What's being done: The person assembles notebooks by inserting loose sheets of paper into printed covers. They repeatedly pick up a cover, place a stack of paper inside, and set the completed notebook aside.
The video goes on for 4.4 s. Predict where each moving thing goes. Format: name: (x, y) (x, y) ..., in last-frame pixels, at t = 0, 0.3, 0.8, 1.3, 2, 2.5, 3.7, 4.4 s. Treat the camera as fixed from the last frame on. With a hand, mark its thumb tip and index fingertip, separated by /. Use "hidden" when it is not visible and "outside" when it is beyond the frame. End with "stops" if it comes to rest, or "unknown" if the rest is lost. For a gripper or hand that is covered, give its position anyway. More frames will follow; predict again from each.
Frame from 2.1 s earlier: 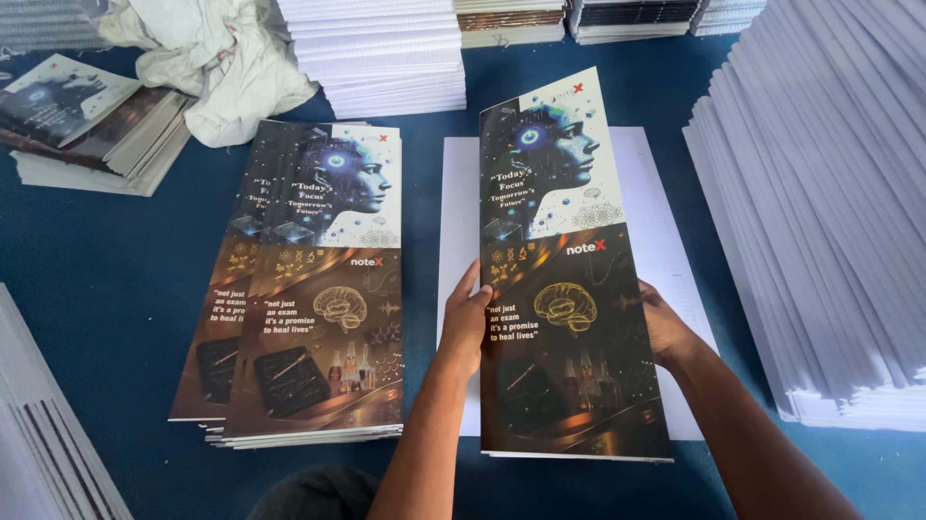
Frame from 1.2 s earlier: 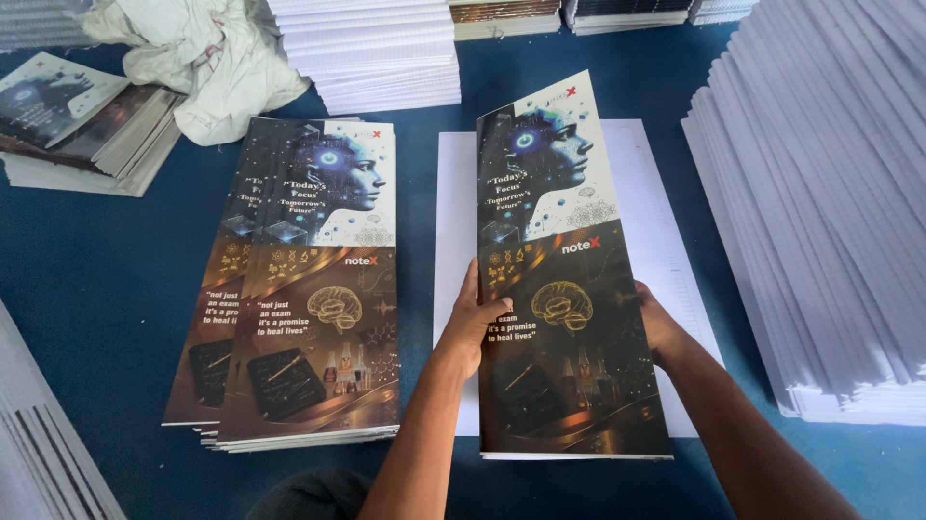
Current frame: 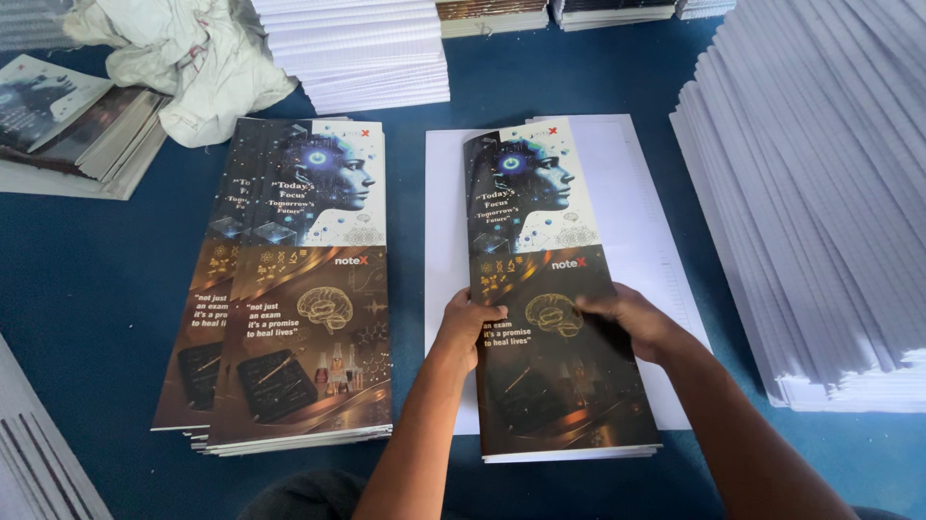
notebook with printed noteX cover: (550, 286) (551, 291) (549, 281) (458, 230) (157, 260) outside outside outside
left hand: (503, 310)/(491, 289) (505, 310)/(497, 290) (498, 313)/(493, 274) (391, 283)/(376, 236) outside outside outside outside
right hand: (580, 297)/(579, 295) (574, 313)/(579, 305) (577, 300)/(580, 294) (529, 297)/(508, 278) (207, 344)/(189, 319) outside outside outside

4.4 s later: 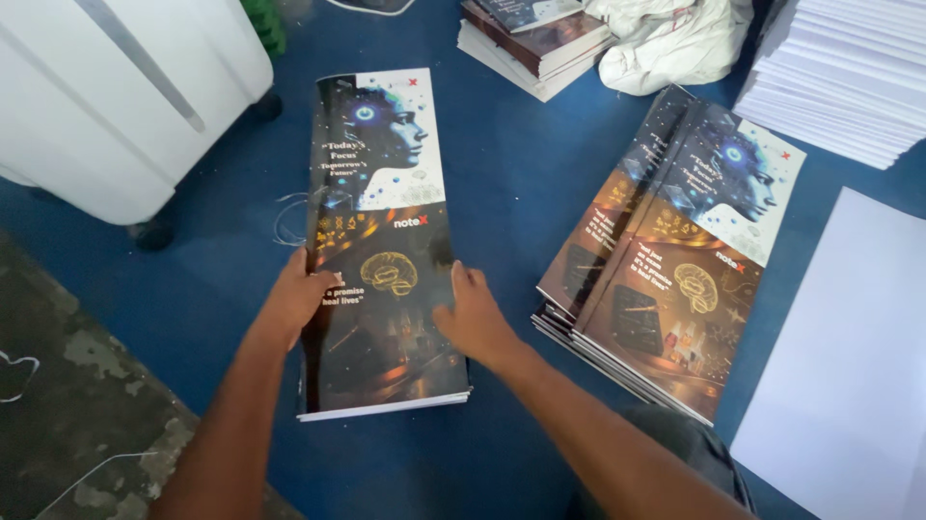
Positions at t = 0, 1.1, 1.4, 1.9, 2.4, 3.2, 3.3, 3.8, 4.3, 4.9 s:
notebook with printed noteX cover: (382, 243) (389, 223) (400, 213) (400, 213) (400, 213) (400, 213) (400, 213) (400, 213) hidden hidden
folded white index sheet: (851, 361) (851, 361) (851, 361) (851, 361) (851, 361) outside outside outside outside outside
left hand: (337, 277)/(329, 258) (495, 205)/(469, 148) (681, 221)/(670, 177) (854, 370)/(841, 328) (810, 411)/(772, 374) (828, 411)/(811, 417) (841, 418)/(822, 423) (869, 423)/(840, 427) (834, 400)/(807, 383) (827, 400)/(800, 392)
right hand: (439, 308)/(459, 259) (754, 283)/(756, 243) (862, 380)/(863, 347) outside outside/(919, 484) outside/(914, 488) outside/(901, 476) (875, 516)/(886, 493) outside unknown

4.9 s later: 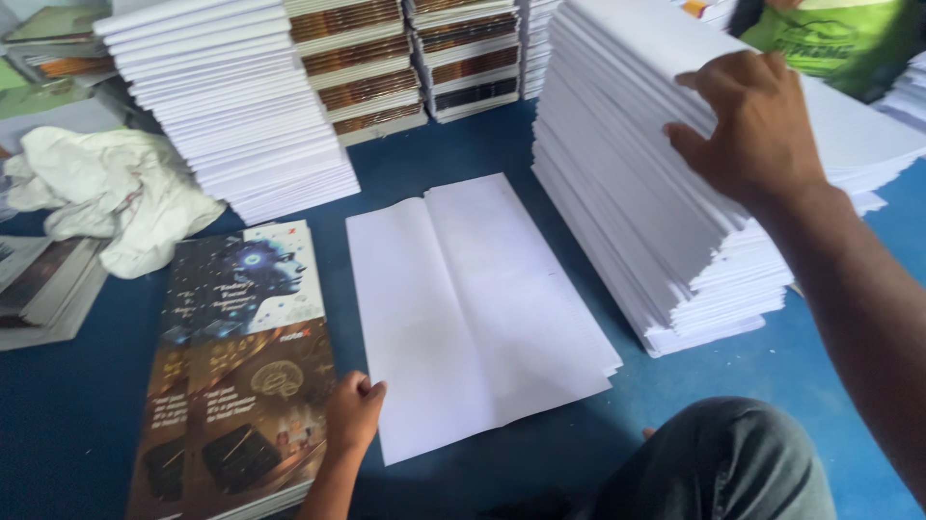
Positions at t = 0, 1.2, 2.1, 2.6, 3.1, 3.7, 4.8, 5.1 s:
folded white index sheet: (466, 311) (467, 308) (487, 275) (487, 275) (487, 275) (487, 275) (427, 322) (418, 320)
folded bundle of ruled paper: (673, 58) (695, 48) (713, 93) (720, 97) (695, 117) (652, 163) (526, 267) (519, 280)
left hand: (383, 383)/(369, 394) (390, 382)/(376, 396) (693, 167)/(678, 183) (677, 145)/(669, 149) (628, 174)/(635, 169) (572, 228)/(578, 217) (395, 385)/(373, 376) (404, 402)/(368, 395)
right hand: (671, 133)/(686, 85) (731, 139)/(745, 116) (784, 138)/(824, 118) (779, 140)/(802, 136) (794, 138)/(817, 182) (706, 189)/(705, 201) (546, 279)/(552, 266) (537, 286)/(547, 278)

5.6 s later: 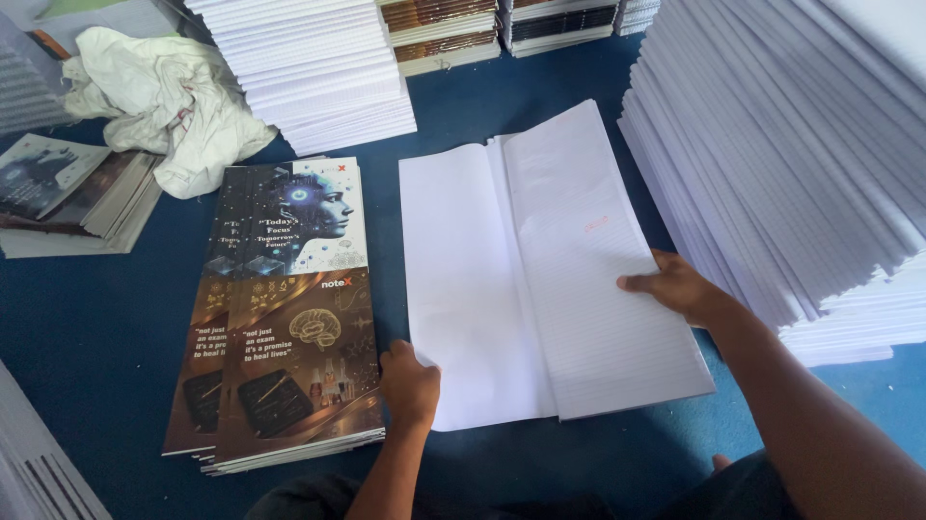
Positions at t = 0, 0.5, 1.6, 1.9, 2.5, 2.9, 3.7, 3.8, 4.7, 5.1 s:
folded white index sheet: (477, 286) (472, 279) (468, 283) (464, 276) (534, 249) (568, 263) (566, 261) (567, 265) (547, 270) (547, 278)
folded bundle of ruled paper: (596, 267) (590, 265) (586, 263) (582, 265) (597, 262) (580, 267) (576, 267) (572, 269) (551, 275) (552, 281)
left hand: (427, 367)/(408, 349) (428, 359)/(418, 365) (427, 336)/(427, 323) (431, 327)/(434, 305) (526, 280)/(511, 263) (538, 286)/(515, 265) (521, 276)/(493, 255) (506, 260)/(491, 255) (480, 264)/(491, 262) (486, 270)/(491, 267)
right hand: (617, 280)/(628, 265) (619, 284)/(632, 269) (612, 267)/(623, 246) (605, 265)/(615, 242) (600, 272)/(611, 257) (603, 264)/(601, 271) (598, 243)/(599, 238) (596, 243)/(597, 233) (578, 255)/(580, 244) (575, 269)/(575, 273)

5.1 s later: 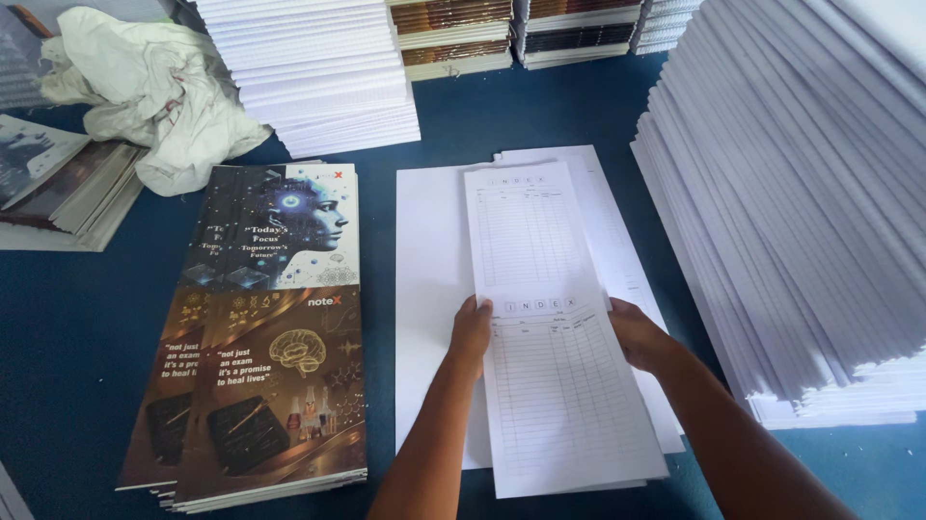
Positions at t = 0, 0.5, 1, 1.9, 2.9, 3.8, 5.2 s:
left hand: (485, 301)/(490, 296) (480, 301)/(491, 304) (478, 301)/(494, 306) (496, 286)/(504, 291) (490, 301)/(492, 305) (492, 302)/(497, 305) (510, 358)/(510, 353)
right hand: (582, 308)/(580, 310) (586, 303)/(586, 294) (587, 301)/(580, 289) (590, 288)/(581, 281) (566, 291)/(597, 295) (558, 314)/(570, 308) (569, 330)/(575, 320)

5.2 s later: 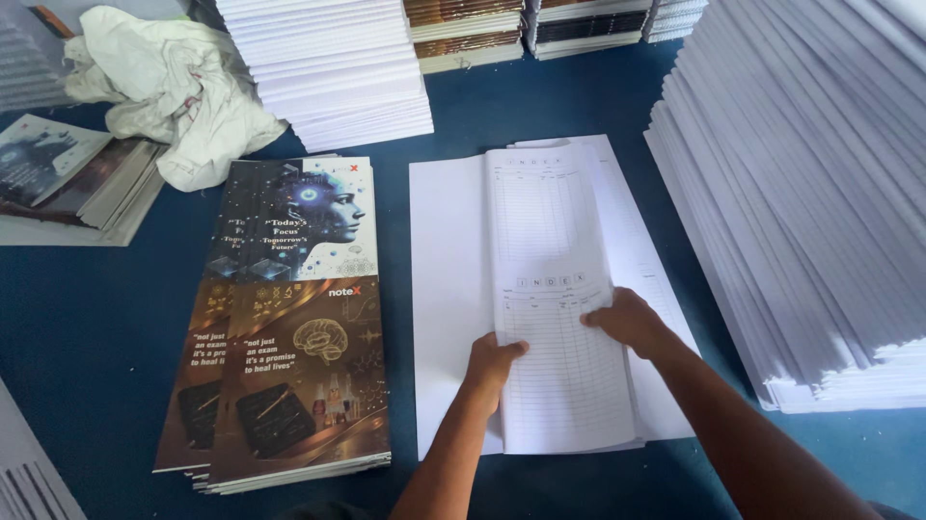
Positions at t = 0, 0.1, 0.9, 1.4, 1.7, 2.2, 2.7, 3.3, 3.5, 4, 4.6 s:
folded white index sheet: (554, 296) (556, 293) (591, 290) (590, 294) (588, 293) (594, 283) (616, 277) (641, 261) (635, 259) (590, 285) (613, 285)
folded bundle of ruled paper: (556, 296) (559, 293) (594, 290) (593, 294) (591, 293) (597, 283) (619, 277) (644, 261) (637, 259) (592, 285) (613, 285)
printed noteX cover: (304, 308) (304, 308) (304, 308) (307, 311) (309, 311) (393, 284) (474, 297) (472, 295) (473, 294) (503, 294) (534, 298)
left hand: (525, 345)/(525, 341) (524, 345)/(525, 341) (466, 322)/(459, 322) (396, 349)/(346, 308) (392, 332)/(369, 324) (438, 294)/(424, 278) (525, 307)/(514, 301) (531, 314)/(521, 310) (531, 314)/(522, 308) (564, 319)/(553, 311) (483, 311)/(467, 299)
right hand: (583, 317)/(589, 308) (584, 315)/(590, 302) (619, 306)/(617, 285) (625, 315)/(629, 292) (623, 314)/(624, 292) (630, 305)/(639, 280) (649, 302)/(657, 274) (676, 287)/(685, 261) (669, 287)/(680, 260) (598, 306)/(599, 285) (594, 314)/(587, 291)

